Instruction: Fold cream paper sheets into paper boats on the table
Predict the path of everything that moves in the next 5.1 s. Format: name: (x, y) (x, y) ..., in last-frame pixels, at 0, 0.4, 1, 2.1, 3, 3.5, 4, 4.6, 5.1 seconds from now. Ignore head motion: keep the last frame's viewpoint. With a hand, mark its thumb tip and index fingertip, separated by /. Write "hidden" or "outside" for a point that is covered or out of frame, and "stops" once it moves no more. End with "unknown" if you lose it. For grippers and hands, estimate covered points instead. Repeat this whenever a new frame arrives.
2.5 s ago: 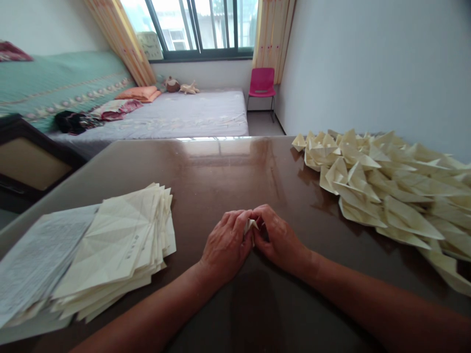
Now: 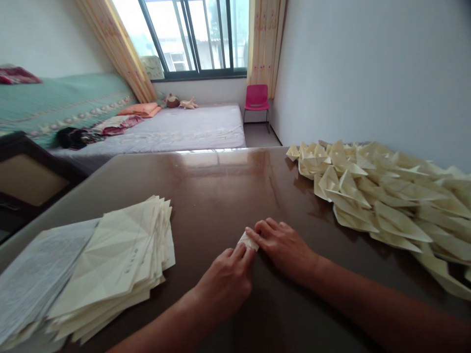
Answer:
cream paper boat: (249, 242) (252, 237) (251, 238) (250, 241) (247, 229) (245, 222) (249, 230) (242, 230) (286, 186)
left hand: (250, 269)/(254, 256) (252, 261)/(256, 257) (244, 238)/(247, 227) (240, 237)/(244, 236) (246, 241)/(239, 237) (237, 226)/(228, 232) (242, 233)/(235, 236) (242, 235)/(240, 226) (235, 229)/(237, 215)
right hand: (260, 244)/(247, 231) (255, 241)/(247, 226) (255, 237)/(251, 225) (256, 233)/(256, 237) (262, 221)/(262, 220) (266, 211)/(269, 214) (253, 234)/(258, 228) (255, 233)/(253, 232) (296, 189)/(294, 188)

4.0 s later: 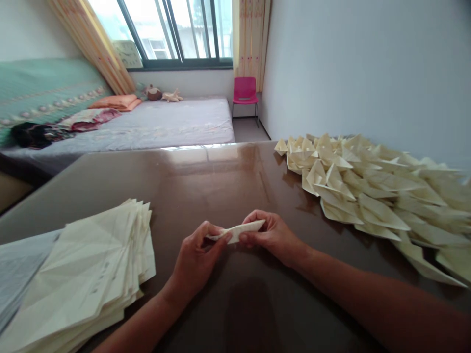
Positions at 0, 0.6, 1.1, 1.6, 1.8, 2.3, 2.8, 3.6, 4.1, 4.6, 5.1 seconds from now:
cream paper boat: (238, 231) (230, 232) (275, 183) (288, 182) (293, 181) stops
creased cream paper sheet: (76, 267) (76, 267) (76, 267) (76, 267) (76, 267) (76, 267) (76, 267) (93, 260) (89, 264) (182, 247) (249, 270)
left hand: (229, 237)/(221, 241) (229, 239)/(227, 228) (222, 232)/(225, 217) (224, 240)/(233, 237) (227, 248)/(237, 243) (158, 319)/(178, 292) (50, 352)/(76, 295) (57, 348)/(84, 298) (49, 332)/(73, 303) (167, 338)/(181, 317) (239, 339)/(245, 300)
right hand: (240, 239)/(246, 230) (243, 236)/(241, 235) (285, 186)/(283, 185) (292, 188)/(293, 184) (256, 225)/(255, 222) (255, 243)/(244, 229) (258, 242)/(248, 230) (260, 242)/(248, 230) (260, 244)/(249, 232) (259, 273)/(245, 236) (281, 304)/(272, 299)

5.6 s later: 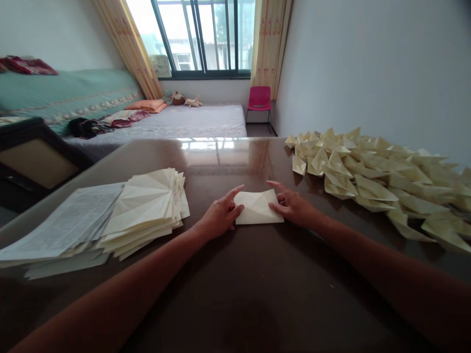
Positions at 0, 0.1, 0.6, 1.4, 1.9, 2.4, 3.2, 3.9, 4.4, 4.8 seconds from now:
left hand: (245, 207)/(243, 186) (245, 207)/(248, 198) (242, 209)/(247, 205) (241, 213)/(245, 209) (263, 241)/(267, 221) (262, 239)/(267, 222) (242, 221)/(252, 215) (252, 231)/(257, 222) (247, 226)/(254, 224) (243, 218)/(249, 198)
right hand: (271, 206)/(266, 186) (271, 206)/(265, 193) (271, 207)/(263, 204) (268, 204)/(264, 200) (270, 203)/(266, 201) (279, 231)/(272, 225) (276, 220)/(274, 219) (269, 225)/(265, 225) (274, 225)/(268, 226) (267, 204)/(274, 211)

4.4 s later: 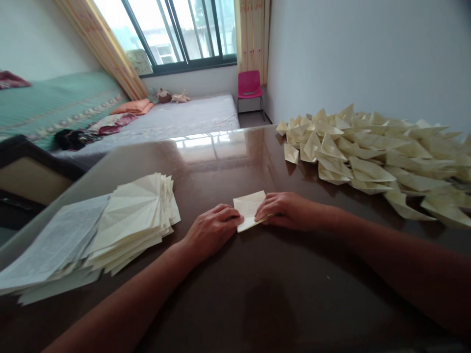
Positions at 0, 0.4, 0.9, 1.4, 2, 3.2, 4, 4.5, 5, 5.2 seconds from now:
creased cream paper sheet: (250, 210) (251, 203) (248, 205) (249, 205) (249, 204) (250, 205) (246, 201) (247, 200) (248, 199) (251, 204)
left hand: (238, 226)/(245, 223) (233, 219)/(237, 197) (232, 221)/(242, 213) (233, 224)/(241, 218) (241, 229)/(249, 218) (237, 223)/(237, 223) (231, 210)/(237, 196) (234, 214)/(238, 196) (233, 213)/(240, 200) (236, 220)/(245, 204)
right hand: (265, 223)/(259, 224) (257, 201)/(265, 206) (256, 201)/(265, 203) (256, 201)/(257, 193) (257, 201)/(251, 191) (260, 219)/(265, 212) (262, 209)/(257, 204) (262, 208)/(257, 204) (261, 195)/(259, 173) (261, 198)/(256, 183)

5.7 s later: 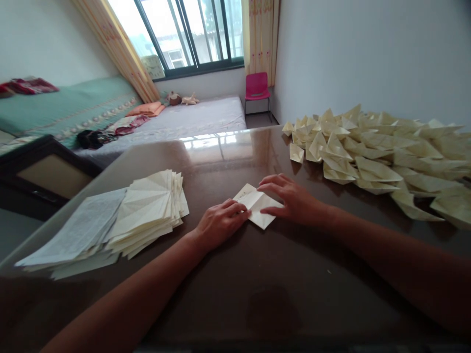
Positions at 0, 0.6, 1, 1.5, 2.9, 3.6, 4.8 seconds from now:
creased cream paper sheet: (256, 205) (250, 204) (248, 203) (247, 202) (253, 201) (249, 199) (248, 200)
left hand: (245, 219)/(252, 214) (237, 225)/(249, 222) (238, 226)/(247, 223) (237, 225)/(246, 223) (244, 223)/(255, 218) (230, 217)/(241, 207) (232, 218)/(239, 216)
right hand: (263, 215)/(257, 194) (263, 217)/(266, 222) (260, 207)/(269, 212) (258, 207)/(268, 209) (281, 222)/(281, 226) (266, 209)/(260, 205) (265, 204)/(261, 204)

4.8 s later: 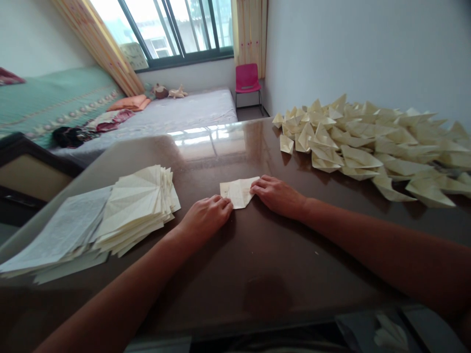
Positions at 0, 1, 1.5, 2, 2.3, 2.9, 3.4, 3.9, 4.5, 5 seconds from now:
creased cream paper sheet: (239, 192) (247, 199) (247, 198) (247, 197) (247, 197) (245, 198) (245, 195) (245, 200) (237, 203) (246, 214)
left hand: (225, 210)/(231, 208) (243, 207)/(244, 207) (243, 204)/(245, 207) (243, 203)/(244, 207) (244, 204)/(244, 206) (236, 199)/(237, 199) (242, 221)/(253, 208) (240, 229)/(249, 204) (233, 201)/(240, 198) (231, 214)/(243, 206)
right hand: (256, 195)/(253, 195) (257, 208)/(253, 210) (257, 207)/(253, 210) (255, 211)/(254, 210) (253, 216)/(248, 212) (254, 217)/(250, 215) (255, 216)/(255, 217) (267, 231)/(262, 230) (256, 213)/(248, 210) (256, 203)/(252, 203)

